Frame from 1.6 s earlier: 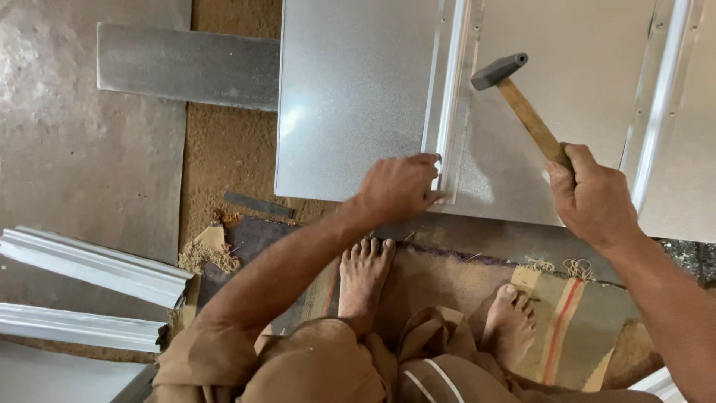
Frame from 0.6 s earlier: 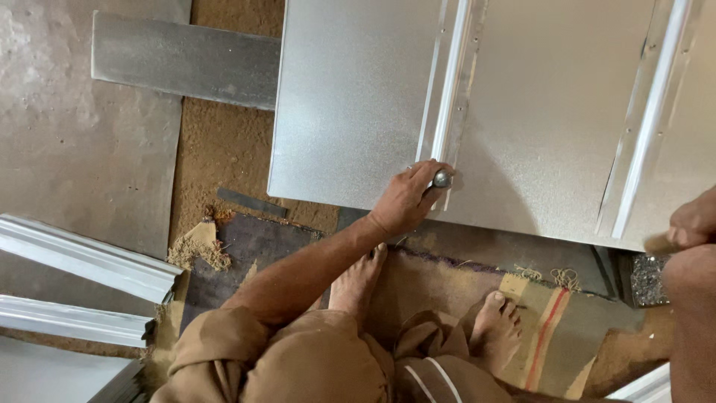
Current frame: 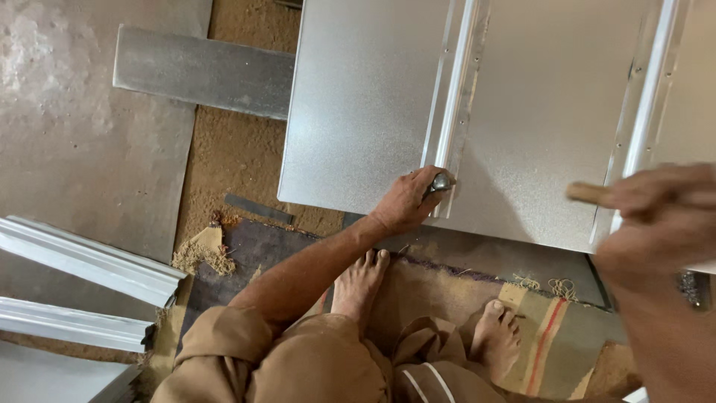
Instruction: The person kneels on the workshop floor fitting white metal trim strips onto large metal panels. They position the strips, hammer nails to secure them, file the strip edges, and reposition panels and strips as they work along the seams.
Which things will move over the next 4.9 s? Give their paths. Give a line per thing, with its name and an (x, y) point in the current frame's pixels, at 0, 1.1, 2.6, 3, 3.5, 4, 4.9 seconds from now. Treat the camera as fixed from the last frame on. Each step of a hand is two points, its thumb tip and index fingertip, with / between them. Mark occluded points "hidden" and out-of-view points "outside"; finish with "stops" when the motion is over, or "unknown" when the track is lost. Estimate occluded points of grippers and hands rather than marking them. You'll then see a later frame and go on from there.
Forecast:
wooden-handled hammer: (632, 199) (506, 339) (488, 304) (483, 137) (493, 111) (487, 131) (631, 193)
short steel punch: (440, 182) hidden (404, 208) (394, 216) (412, 71) (432, 103) (434, 188)
large metal panel with two riveted ribs: (531, 95) (571, 109) (457, 129) (462, 112) stops
left hand: (441, 194)/(445, 180) (397, 180)/(415, 173) (396, 198)/(410, 178) (388, 205)/(412, 178) (423, 85)/(422, 82) (438, 115)/(434, 107) (422, 184)/(435, 165)
right hand: (643, 207)/(623, 189) (552, 332)/(548, 332) (504, 318)/(513, 307) (496, 177)/(508, 186) (500, 153)/(509, 172) (506, 178)/(513, 200) (543, 180)/(521, 170)

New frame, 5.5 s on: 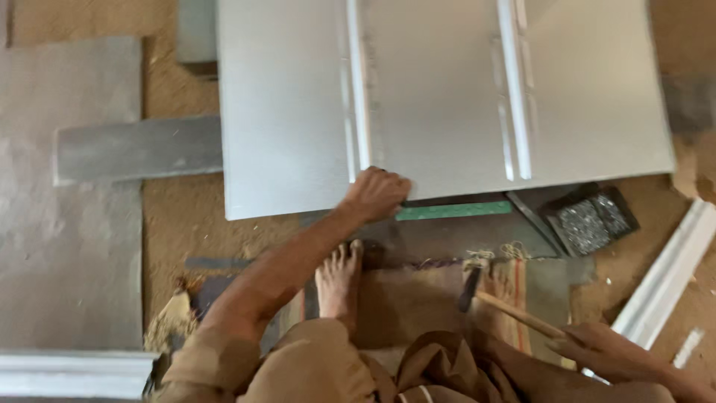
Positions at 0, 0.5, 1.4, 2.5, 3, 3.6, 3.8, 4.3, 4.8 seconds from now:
wooden-handled hammer: (517, 313) (501, 299) (501, 299) (671, 263) (608, 151) (695, 244) (705, 171) (512, 271) (512, 271)
short steel punch: hidden hidden (454, 146) (528, 125) (524, 106) (508, 91) (506, 90) (487, 127) (466, 133)
large metal panel with two riveted ribs: (439, 67) (476, 65) (481, 43) (455, 47) (455, 47) (455, 47) (455, 47) (455, 47) (452, 63)
left hand: (398, 200)/(393, 191) (444, 167)/(460, 158) (443, 154)/(471, 125) (530, 139)/(534, 123) (530, 116)/(532, 107) (510, 85)/(506, 85) (511, 83)/(507, 85) (504, 134)/(491, 128) (424, 144)/(435, 137)
right hand: (557, 344)/(563, 348) (511, 234)/(501, 226) (502, 144)/(500, 141) (651, 228)/(655, 241) (604, 205)/(606, 221) (699, 206)/(677, 208) (700, 200)/(674, 191) (499, 293)/(492, 293) (505, 229)/(503, 238)

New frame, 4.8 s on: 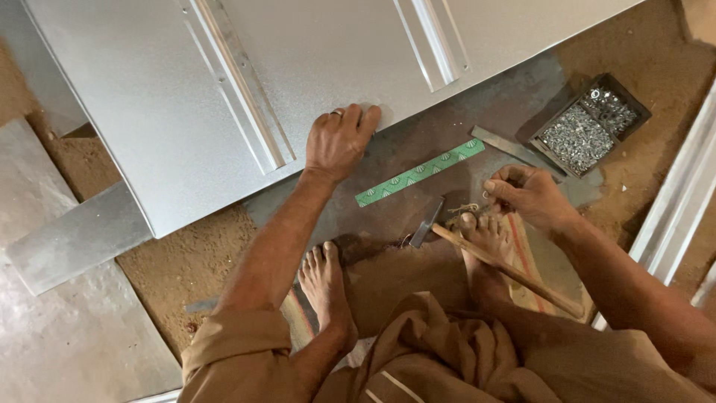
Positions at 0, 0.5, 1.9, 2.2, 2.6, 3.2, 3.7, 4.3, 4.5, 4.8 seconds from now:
wooden-handled hammer: (490, 260) (490, 260) (673, 160) (625, 20) (502, 102) (488, 161) (494, 253) hidden hidden hidden
short steel punch: (396, 99) (367, 123) (434, 62) (395, 50) (378, 41) (383, 37) (243, 185) (275, 170) (275, 173) (261, 172)
large metal panel with two riveted ribs: (319, 45) (319, 39) (291, 31) (291, 31) (291, 31) (291, 31) (269, 58) (260, 123) (257, 129) (221, 146)
left hand: (361, 123)/(368, 112) (359, 129)/(365, 103) (442, 74)/(428, 61) (410, 54)/(403, 39) (389, 45)/(382, 26) (396, 44)/(392, 33) (253, 208)/(235, 181) (267, 165)/(269, 144) (274, 180)/(268, 149) (253, 173)/(251, 148)
right hand: (487, 183)/(490, 192) (456, 109)/(449, 109) (611, 164)/(625, 157) (625, 141)/(624, 136) (524, 151)/(538, 156) (510, 209)/(517, 202) (565, 248)/(576, 260) (340, 209)/(332, 210) (329, 197)/(325, 195) (329, 175)/(329, 170)

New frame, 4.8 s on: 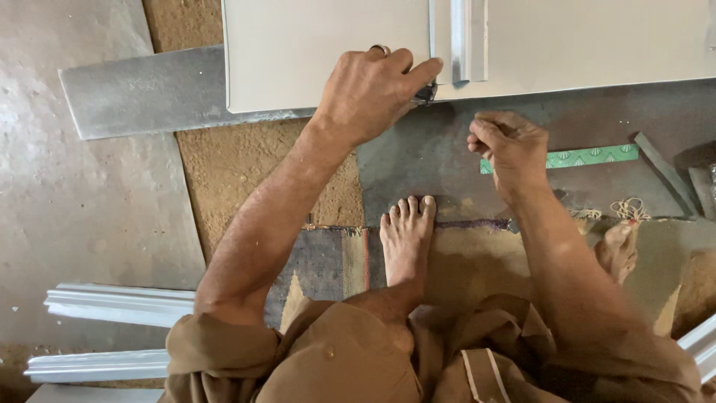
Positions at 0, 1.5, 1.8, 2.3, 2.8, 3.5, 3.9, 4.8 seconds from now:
wooden-handled hammer: hidden outside (568, 87) (587, 79) (548, 138) (569, 247) (569, 247) (543, 227)
short steel punch: (425, 93) (473, 66) (457, 49) (424, 32) (426, 35) (375, 100) stops
large metal panel with two riveted ribs: (537, 31) (575, 32) (575, 32) (575, 32) (575, 32) (543, 24) (506, 40) (500, 46)
left hand: (410, 91)/(435, 59) (473, 80)/(479, 53) (462, 57)/(462, 30) (426, 29)/(425, 19) (427, 30)/(427, 23) (362, 89)/(362, 80) (365, 99)/(363, 82) (386, 121)/(370, 91)
right hand: (478, 125)/(479, 120) (662, 205)/(674, 211) (576, 135)/(599, 151) (581, 115)/(599, 121) (551, 170)/(572, 175) (484, 186)/(474, 178) (458, 147)/(462, 147) (513, 218)/(533, 215)

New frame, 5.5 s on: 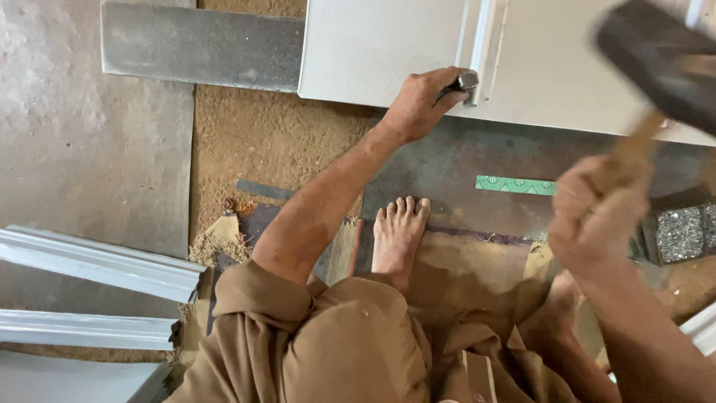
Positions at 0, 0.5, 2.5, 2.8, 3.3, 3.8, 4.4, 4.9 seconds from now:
wooden-handled hammer: (638, 137) (623, 185) hidden hidden hidden hidden hidden hidden
short steel punch: (460, 84) (402, 30) hidden hidden hidden hidden hidden hidden
large metal panel with two riveted ribs: (554, 45) (554, 45) outside outside outside outside outside outside
left hand: (463, 95)/(462, 78) (404, 37)/(407, 28) unknown
right hand: (556, 168)/(572, 170) (570, 147)/(578, 150) (490, 190)/(490, 189) (511, 149)/(503, 145) (513, 127)/(503, 135) (396, 64)/(410, 59) (416, 75)/(427, 77) (416, 76)/(428, 79)

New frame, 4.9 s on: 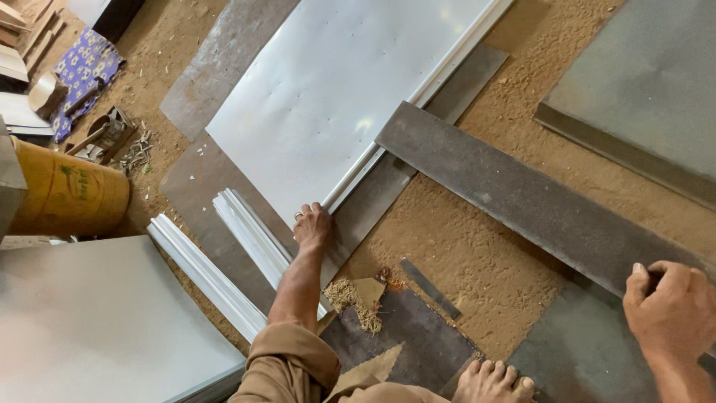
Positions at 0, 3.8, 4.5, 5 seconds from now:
large plain metal panel with folded edge: (89, 330) outside outside outside
left hand: (328, 214)/(318, 209) (30, 47)/outside (529, 378)/(528, 366) (712, 392)/outside

